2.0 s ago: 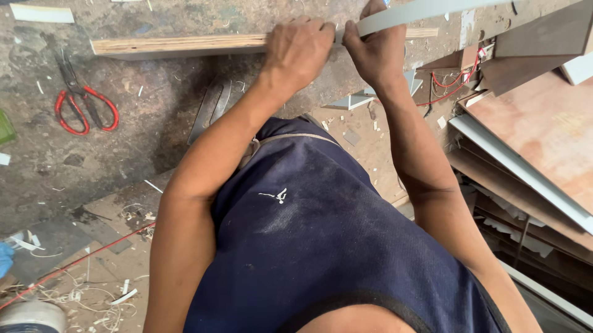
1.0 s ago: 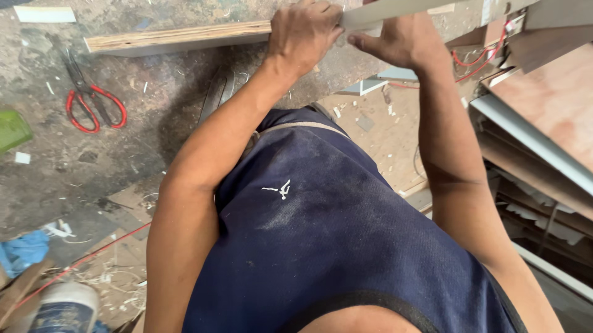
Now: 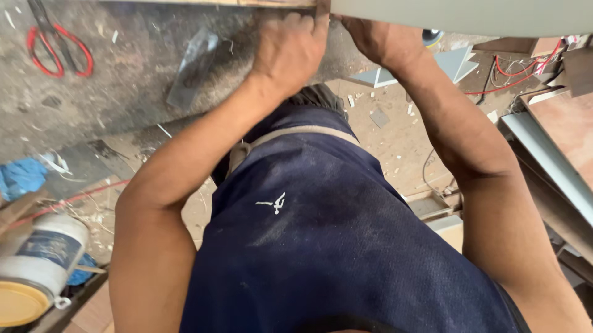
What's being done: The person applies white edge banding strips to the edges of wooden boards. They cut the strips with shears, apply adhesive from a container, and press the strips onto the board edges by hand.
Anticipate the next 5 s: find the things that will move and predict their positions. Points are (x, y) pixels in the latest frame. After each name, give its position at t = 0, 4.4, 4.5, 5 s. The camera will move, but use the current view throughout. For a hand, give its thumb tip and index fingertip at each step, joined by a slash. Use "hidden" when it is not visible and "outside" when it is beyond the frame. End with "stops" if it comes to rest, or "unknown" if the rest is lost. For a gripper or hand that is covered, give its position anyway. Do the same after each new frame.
white-faced plywood board: (287, 4) (238, 28) (228, 35) (246, 26)
long white edge banding strip: (454, 15) (291, 25) (302, 11) (109, 112)
left hand: (316, 32)/outside (281, 50)/(263, 9) (295, 47)/(277, 36) (214, 34)/(206, 34)
right hand: (342, 12)/(349, 6) (289, 17)/outside outside/(270, 2) (253, 48)/(245, 9)

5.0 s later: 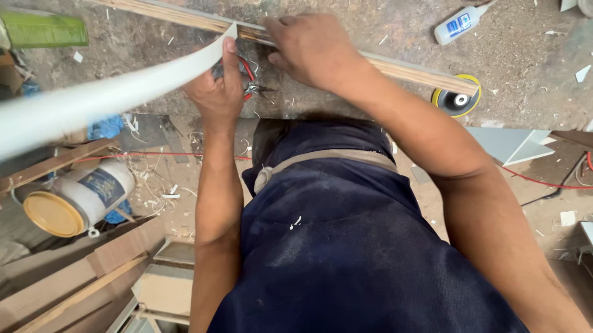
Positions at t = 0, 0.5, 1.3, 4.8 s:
long white edge banding strip: (116, 94) (131, 40) (136, 45) hidden
red-handled shears: (248, 85) (248, 85) (248, 85) (243, 96)
left hand: (231, 42)/(226, 40) (233, 32)/(230, 35) (235, 31)/(233, 30) (240, 102)/(228, 94)

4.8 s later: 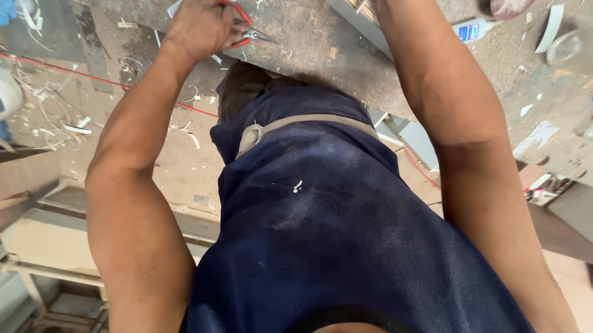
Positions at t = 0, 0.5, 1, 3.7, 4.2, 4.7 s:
white-faced plywood board: hidden hidden (339, 16) outside stops
red-handled shears: (243, 30) (244, 54) (248, 4) outside outside outside
left hand: (236, 36)/(224, 20) (260, 53)/(249, 47) outside outside outside (247, 0)/(231, 12)

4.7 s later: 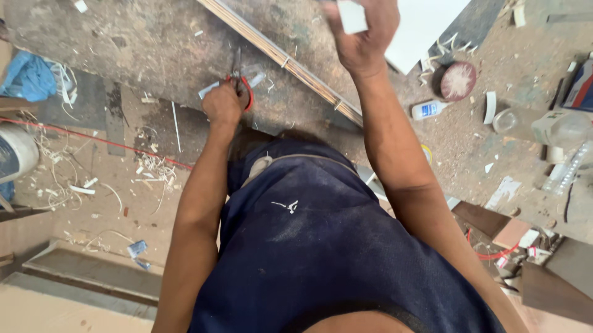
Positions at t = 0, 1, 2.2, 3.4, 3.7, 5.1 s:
long white edge banding strip: hidden (353, 9) (349, 11) (351, 21) (350, 22) (345, 24)
red-handled shears: (239, 85) (303, 29) (289, 39) (287, 45) (284, 46) (188, 76)
left hand: (243, 86)/(230, 94) (292, 49)/(283, 26) (285, 55)/(272, 38) (285, 60)/(262, 50) (284, 62)/(263, 51) (354, 49)/(335, 21)

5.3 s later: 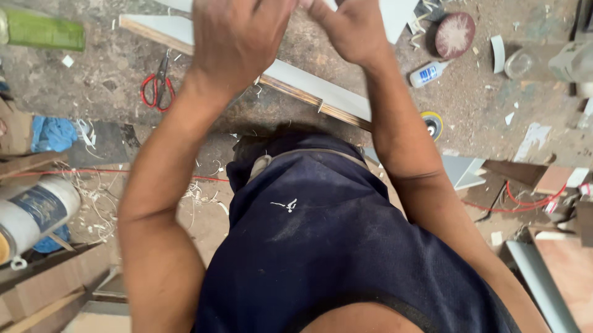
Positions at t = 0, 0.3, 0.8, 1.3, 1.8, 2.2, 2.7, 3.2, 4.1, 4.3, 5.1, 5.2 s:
white-faced plywood board: (273, 76) (278, 86) (298, 82) (296, 82) (305, 79) (297, 70) (300, 71) (304, 65) (307, 71) (297, 72) (297, 83) (302, 82)
long white edge banding strip: (178, 4) (141, 51) (223, 41) (241, 52) (244, 55) (219, 39) (218, 38) (222, 36) (278, 54) (283, 50) (292, 53) (295, 53)
left hand: (291, 4)/outside (271, 88)/(287, 62) (300, 73)/(298, 66) (304, 77)/(303, 70) (318, 84)/(312, 80) (315, 83)/(312, 75) (298, 75)/(296, 63) (295, 75)/(299, 60) (320, 104)/(320, 63) (306, 93)/(308, 54) (312, 96)/(317, 53) (318, 105)/(323, 63)
right hand: outside (325, 122)/(327, 73) (332, 95)/(330, 71) (328, 93)/(327, 71) (326, 94)/(332, 76) (329, 92)/(331, 72) (330, 92)/(334, 74) (330, 91)/(333, 73) (333, 86)/(335, 66) (325, 86)/(329, 49) (351, 70)/(349, 19) (356, 63)/(349, 25)

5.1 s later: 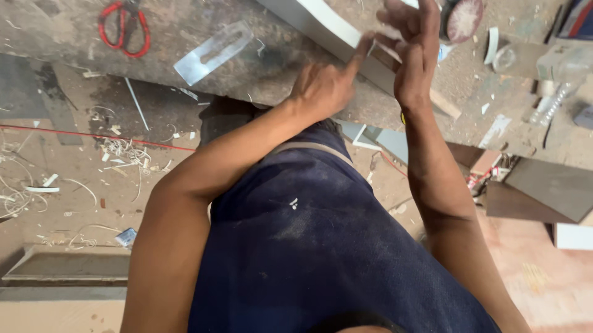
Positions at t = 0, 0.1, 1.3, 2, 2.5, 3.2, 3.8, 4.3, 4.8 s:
white-faced plywood board: (347, 54) (348, 54) (345, 43) (367, 47) (375, 43) (377, 41) (382, 39) (373, 40) (373, 37)
long white edge banding strip: (329, 19) (336, 20) (335, 13) outside outside outside outside outside outside
red-handled shears: (127, 19) (127, 19) (127, 19) (145, 16) (160, 25) (290, 53) (282, 60) (284, 64) (293, 46)
left hand: (337, 73)/(360, 25) (345, 84)/(367, 38) outside (157, 49)/(134, 31) (172, 35)/(174, 33) (291, 63)/(271, 50) (288, 72)/(272, 74) (290, 75)/(272, 79) (295, 62)/(275, 49)
right hand: (406, 52)/outside (411, 45)/(416, 1) (348, 35)/(355, 6) (329, 16)/outside (323, 5)/outside (324, 2)/outside (318, 1)/outside outside (325, 2)/outside

